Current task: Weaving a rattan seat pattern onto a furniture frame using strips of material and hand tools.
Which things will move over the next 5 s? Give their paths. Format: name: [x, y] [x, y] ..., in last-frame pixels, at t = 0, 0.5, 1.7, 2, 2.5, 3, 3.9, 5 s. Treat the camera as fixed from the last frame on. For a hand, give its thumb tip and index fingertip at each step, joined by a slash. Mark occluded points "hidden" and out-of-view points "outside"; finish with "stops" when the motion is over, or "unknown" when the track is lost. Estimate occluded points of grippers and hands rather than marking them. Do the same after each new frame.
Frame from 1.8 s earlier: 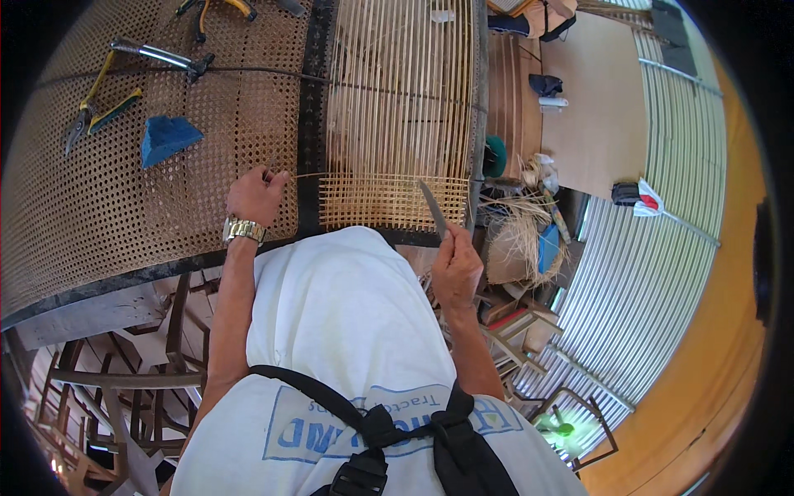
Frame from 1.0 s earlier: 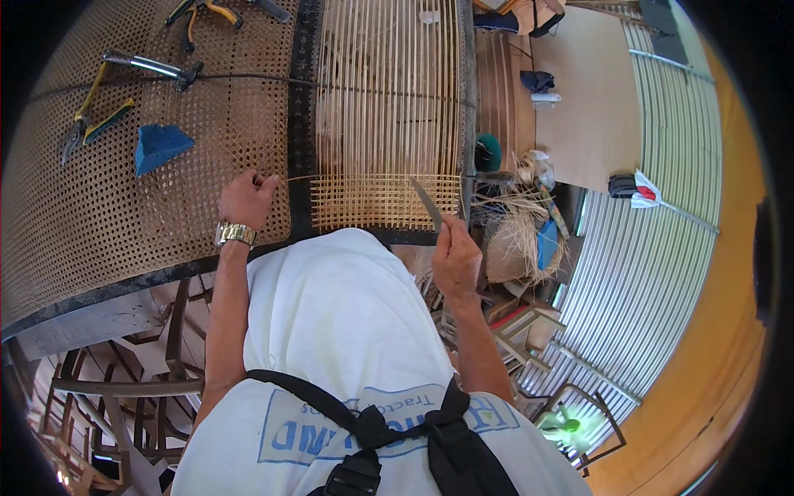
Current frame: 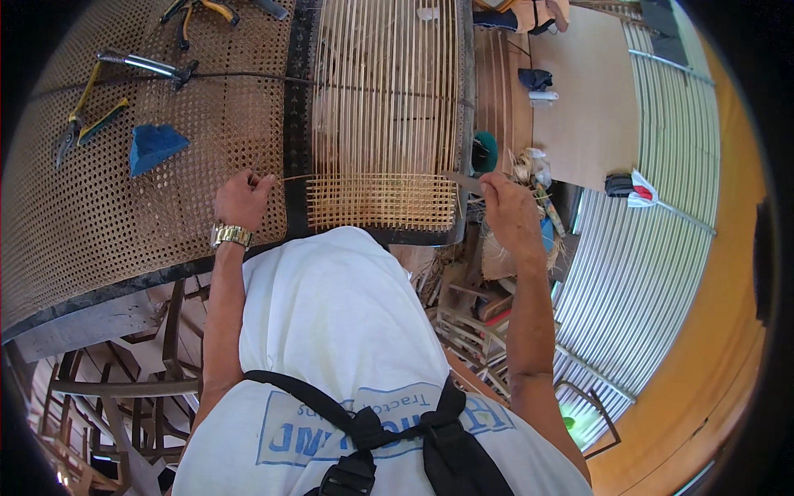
large steel knife: [466, 184] [442, 174] [381, 164] [377, 156] [380, 156] [383, 148] [254, 73] [206, 71]
small flat metal blade: hidden hidden [198, 173] [196, 175] [195, 182] [196, 196] hidden [114, 232]
thin rattan strip: [294, 177] [295, 178] [264, 182] [264, 181] [260, 186] [255, 189] [114, 204] [219, 194]
left hand: [271, 178]/[254, 188] [272, 177]/[254, 189] [215, 182]/[198, 193] [216, 181]/[198, 194] [215, 190]/[200, 200] [209, 202]/[195, 210] unknown
right hand: [491, 181]/[490, 178] [465, 181]/[463, 178] [404, 174]/[402, 171] [405, 166]/[402, 164] [406, 165]/[403, 164] [408, 165]/[402, 159] [218, 41]/[232, 32] [375, 229]/[371, 224]

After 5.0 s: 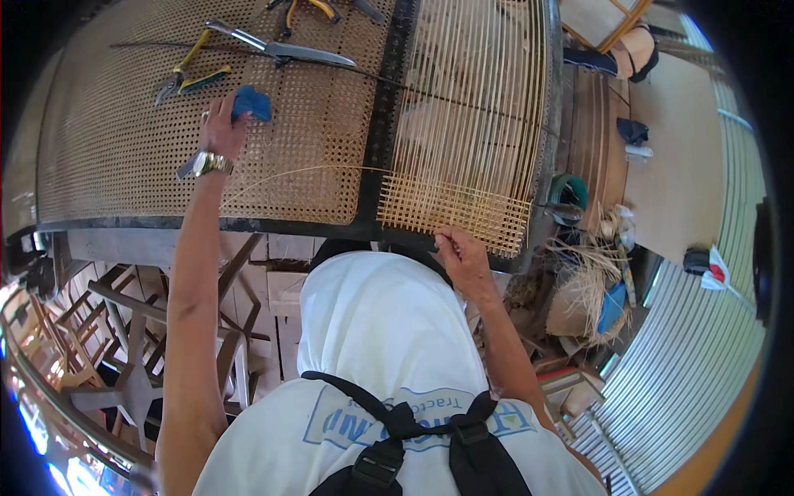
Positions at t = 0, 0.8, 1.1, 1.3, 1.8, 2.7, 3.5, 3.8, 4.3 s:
blue sponge: [252, 104] [418, 173] [403, 163] [403, 169] [344, 156] [735, 254] [626, 157] [479, 172] [553, 261]
thin rattan strip: [304, 170] [318, 143] [347, 160] [361, 160] [301, 188] [306, 144] [274, 141] [335, 156] [272, 154]
left hand: [249, 113]/[235, 89] [315, 143]/[328, 147] [338, 157]/[322, 149] [342, 159]/[336, 152] [359, 226]/[349, 214] [222, 110]/[215, 109] [51, 217]/[43, 210] [294, 143]/[287, 121] [353, 165]/[347, 152]
right hand: [441, 239]/[438, 234] [422, 182]/[428, 162] [406, 172]/[411, 150] [413, 180]/[401, 146] [345, 160]/[341, 143] [746, 266]/[745, 243] [638, 153]/[626, 143] [467, 167]/[488, 168] [550, 255]/[561, 258]

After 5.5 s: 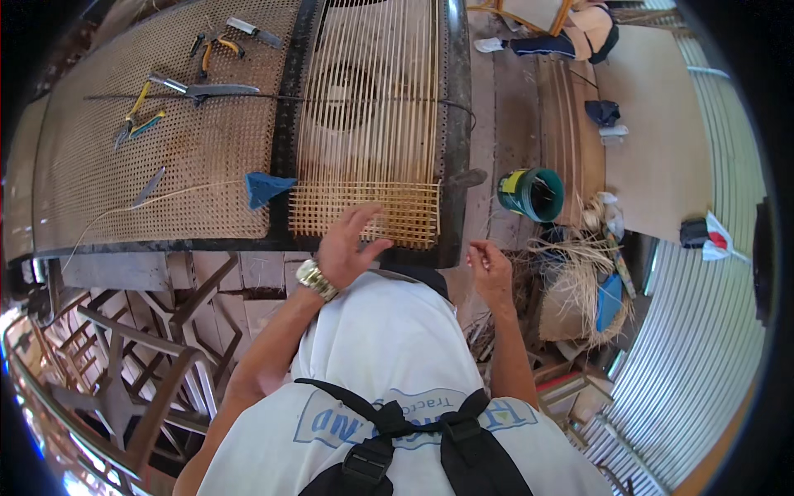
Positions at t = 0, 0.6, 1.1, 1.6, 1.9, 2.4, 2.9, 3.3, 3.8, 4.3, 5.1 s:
blue sponge: [264, 188] [264, 188] [264, 188] [264, 188] [264, 188] [264, 188] [264, 188] [264, 188] [217, 216] stops
left hand: [383, 240]/[375, 209] [436, 209]/[437, 198] [417, 238]/[391, 223] [401, 249]/[371, 252] [398, 247]/[369, 251] [403, 245]/[375, 244] [404, 243]/[376, 243] [314, 208]/[260, 229] [234, 209]/[196, 226] [295, 196]/[283, 183] [289, 199]/[277, 191]
right hand: [475, 249]/[475, 245] [499, 203]/[494, 205] [453, 195]/[444, 198] [436, 165]/[427, 171] [448, 196]/[443, 201] [503, 214]/[503, 216] unknown

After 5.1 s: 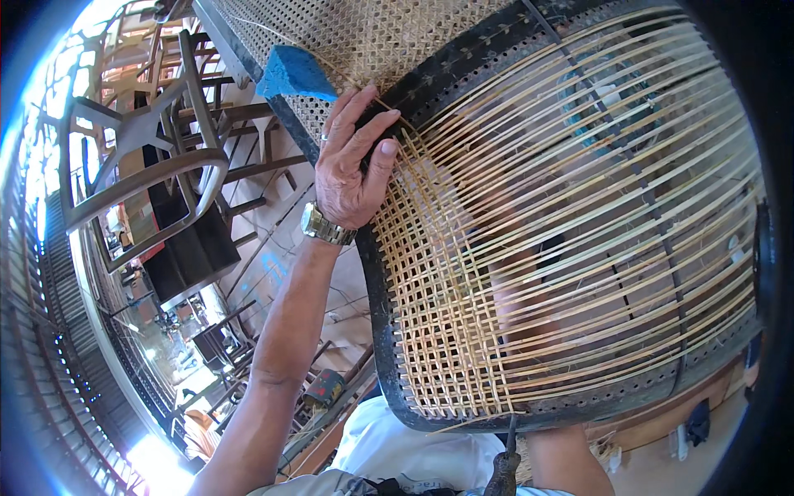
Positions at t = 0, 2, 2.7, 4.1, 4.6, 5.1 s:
thin rattan strip: hidden hidden [360, 266] [548, 322] [545, 319] [568, 361]
left hand: [394, 141]/[395, 115] [234, 155]/[237, 135] [325, 312]/[342, 315] [418, 110]/[413, 94] [429, 103]/[405, 94] [449, 212]/[460, 158]

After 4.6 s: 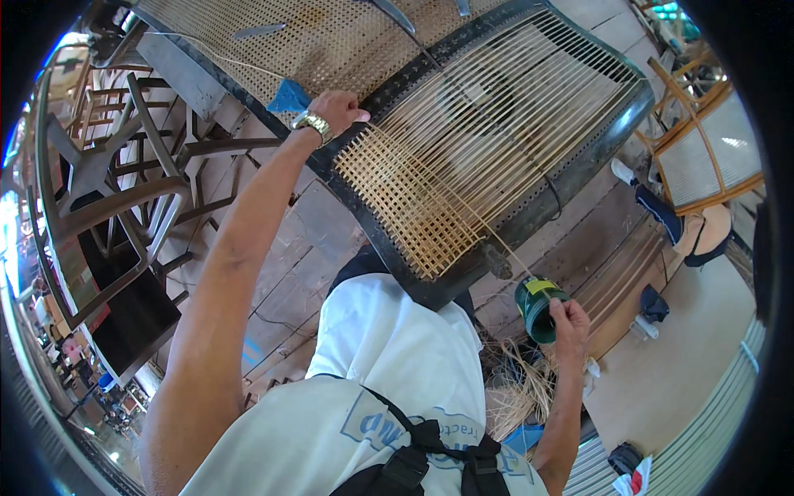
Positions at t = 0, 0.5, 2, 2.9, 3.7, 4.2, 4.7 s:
wooden-handled awl: [495, 259] [495, 259] outside [429, 19] stops
thin rattan strip: [471, 211] [499, 243] [511, 316] [508, 290] [357, 218] [367, 213] [365, 189]
left hand: [369, 116]/[350, 113] [403, 161]/[404, 134] [415, 6]/outside [427, 156]/[439, 125] [415, 58]/[415, 54] [416, 59]/[422, 60] [416, 64]/[417, 65]
right hand: [556, 301]/[557, 319] [569, 321]/[568, 333] [524, 361]/[525, 368] [569, 339]/[578, 340] [436, 70]/[439, 75] stops

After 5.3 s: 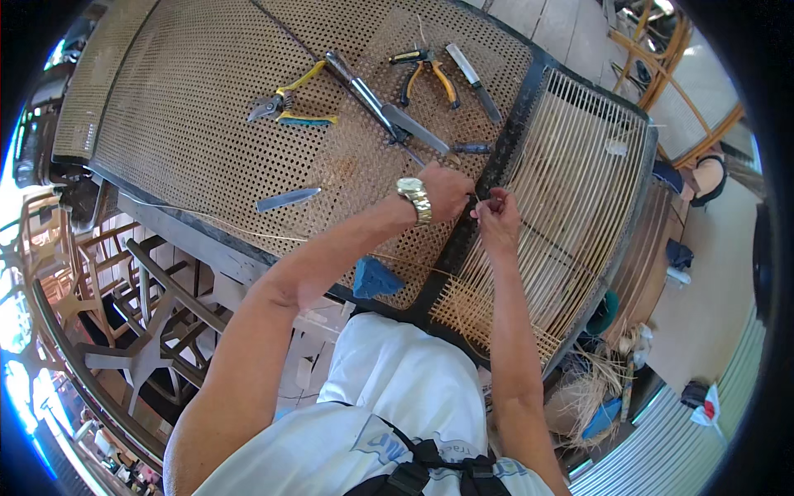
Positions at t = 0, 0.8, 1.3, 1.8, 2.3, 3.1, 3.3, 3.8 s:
long dark weaving rod: [476, 197] [478, 196] [472, 189] [477, 191] [467, 195] [526, 263] [498, 243] [482, 250]
thin rattan strip: [473, 298] [481, 203] [524, 276] [516, 287] [382, 234] [486, 241] [493, 249] [479, 262]
left hand: [460, 199]/[459, 193] [471, 191]/[465, 188] [471, 190]/[471, 185] [484, 189]/[464, 185] [447, 190]/[444, 185] [452, 235]/[451, 217] [458, 248]/[450, 227] [472, 274]/[461, 261]
right hand: [480, 204]/[488, 192] [489, 202]/[496, 189] [477, 196]/[487, 181] [472, 207]/[473, 207] [613, 278]/[620, 281] [636, 347]/[635, 354] [628, 353]/[627, 355] [591, 323]/[591, 320]

